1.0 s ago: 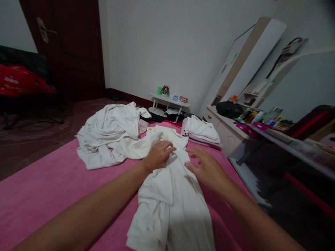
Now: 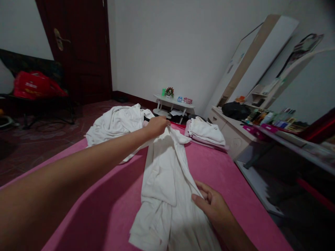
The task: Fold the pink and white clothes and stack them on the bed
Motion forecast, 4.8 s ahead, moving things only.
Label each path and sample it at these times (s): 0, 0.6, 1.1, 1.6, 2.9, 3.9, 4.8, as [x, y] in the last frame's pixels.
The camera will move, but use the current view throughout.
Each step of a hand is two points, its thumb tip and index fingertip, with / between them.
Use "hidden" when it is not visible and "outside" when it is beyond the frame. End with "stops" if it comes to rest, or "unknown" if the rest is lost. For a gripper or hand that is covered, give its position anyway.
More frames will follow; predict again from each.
white long-sleeved top with buttons: [169, 187] [165, 186] [168, 194] hidden [161, 191] [159, 200] [158, 200]
left hand: [164, 125]/[168, 126] [142, 179]/[160, 174] [148, 206]/[157, 214] unknown
right hand: [190, 193]/[185, 182] [195, 195]/[182, 181] [181, 207]/[174, 207] [192, 172]/[188, 170] [162, 155]/[160, 149] [160, 162]/[161, 154] [160, 162]/[161, 154]

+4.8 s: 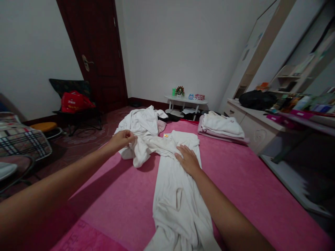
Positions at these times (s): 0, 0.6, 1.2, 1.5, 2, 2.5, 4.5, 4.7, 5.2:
white long-sleeved top with buttons: [177, 185] [177, 187] [179, 189] [182, 200] [180, 192] [180, 190] [178, 182] [178, 183] [179, 178]
left hand: [140, 138]/[134, 140] [139, 144]/[141, 146] [155, 143]/[152, 143] [195, 194]/[194, 186] [181, 167]/[184, 159] [183, 171]/[192, 163] [161, 174]/[159, 178] [164, 159]/[158, 157] [168, 148]/[165, 141]
right hand: [176, 154]/[176, 148] [176, 154]/[176, 148] [185, 145]/[180, 146] [190, 146]/[188, 144] [195, 152]/[191, 146] [189, 141]/[186, 139] [197, 169]/[197, 168] [196, 156]/[199, 155] [192, 148]/[191, 153]

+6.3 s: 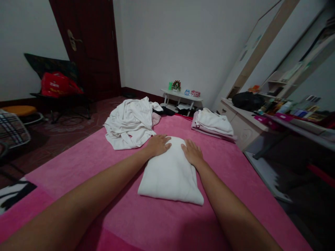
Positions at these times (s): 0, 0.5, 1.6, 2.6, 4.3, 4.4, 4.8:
white long-sleeved top with buttons: [171, 172] [167, 168] [170, 159] [189, 133] hidden [215, 116] [211, 120]
left hand: [171, 144]/[171, 138] [169, 143]/[171, 139] [161, 137]/[165, 137] [153, 122]/[165, 128] [164, 142]/[166, 139] [164, 142]/[167, 139] [166, 142]/[169, 141]
right hand: [183, 145]/[186, 140] [151, 175]/[158, 155] [167, 189]/[159, 171] [220, 122]/[213, 128] unknown

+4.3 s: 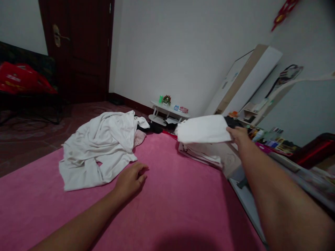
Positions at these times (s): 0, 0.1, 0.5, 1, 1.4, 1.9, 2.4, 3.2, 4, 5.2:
plain white long-sleeved shirt: [99, 149] [99, 149] [99, 149] [99, 149] [99, 149] [99, 149] [99, 149] [99, 149] [106, 147] [127, 208]
left hand: [145, 176]/[148, 170] [145, 175]/[148, 170] [146, 176]/[150, 174] [147, 176]/[150, 175] [146, 176]/[150, 175] [146, 176]/[150, 175] [146, 176]/[150, 175] [144, 178]/[148, 176] [101, 126]/[95, 116] [165, 222]/[173, 218]

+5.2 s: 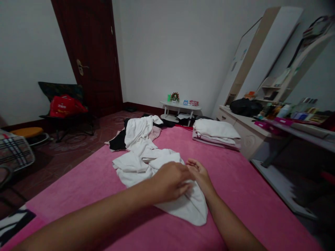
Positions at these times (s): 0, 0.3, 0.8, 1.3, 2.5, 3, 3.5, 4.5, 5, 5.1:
plain white long-sleeved shirt: [157, 174] [165, 185] [187, 156] [175, 161] [217, 176] [173, 154] [171, 162] [175, 157] [178, 156] [179, 155]
left hand: [184, 175]/[190, 174] [173, 171]/[178, 155] [157, 135]/[158, 134] [135, 124]/[134, 126] [191, 198]/[182, 183] [143, 134]/[140, 132] [166, 167]/[158, 172] [161, 178]/[170, 167] [162, 168]/[174, 165] [160, 165]/[170, 165]
right hand: [187, 164]/[188, 161] [183, 170]/[180, 166] [252, 159]/[257, 162] [229, 155]/[230, 150] [317, 149]/[329, 148] [218, 133]/[218, 130] [196, 180]/[200, 176] [224, 149]/[236, 143] unknown

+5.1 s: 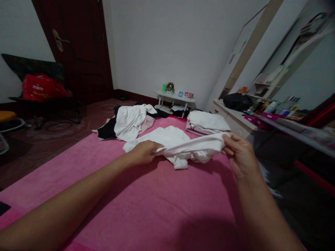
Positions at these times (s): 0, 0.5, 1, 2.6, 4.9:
plain white long-sleeved shirt: [173, 145] [163, 146] [167, 145] [156, 184] [162, 175]
left hand: [153, 155]/[163, 154] [127, 126]/[130, 121] [162, 175]/[168, 157] [132, 142]/[133, 138] [138, 130]/[137, 128]
right hand: [225, 136]/[225, 138] [208, 146]/[211, 135] [192, 159]/[187, 156] [209, 154]/[210, 152] [221, 141]/[225, 140]

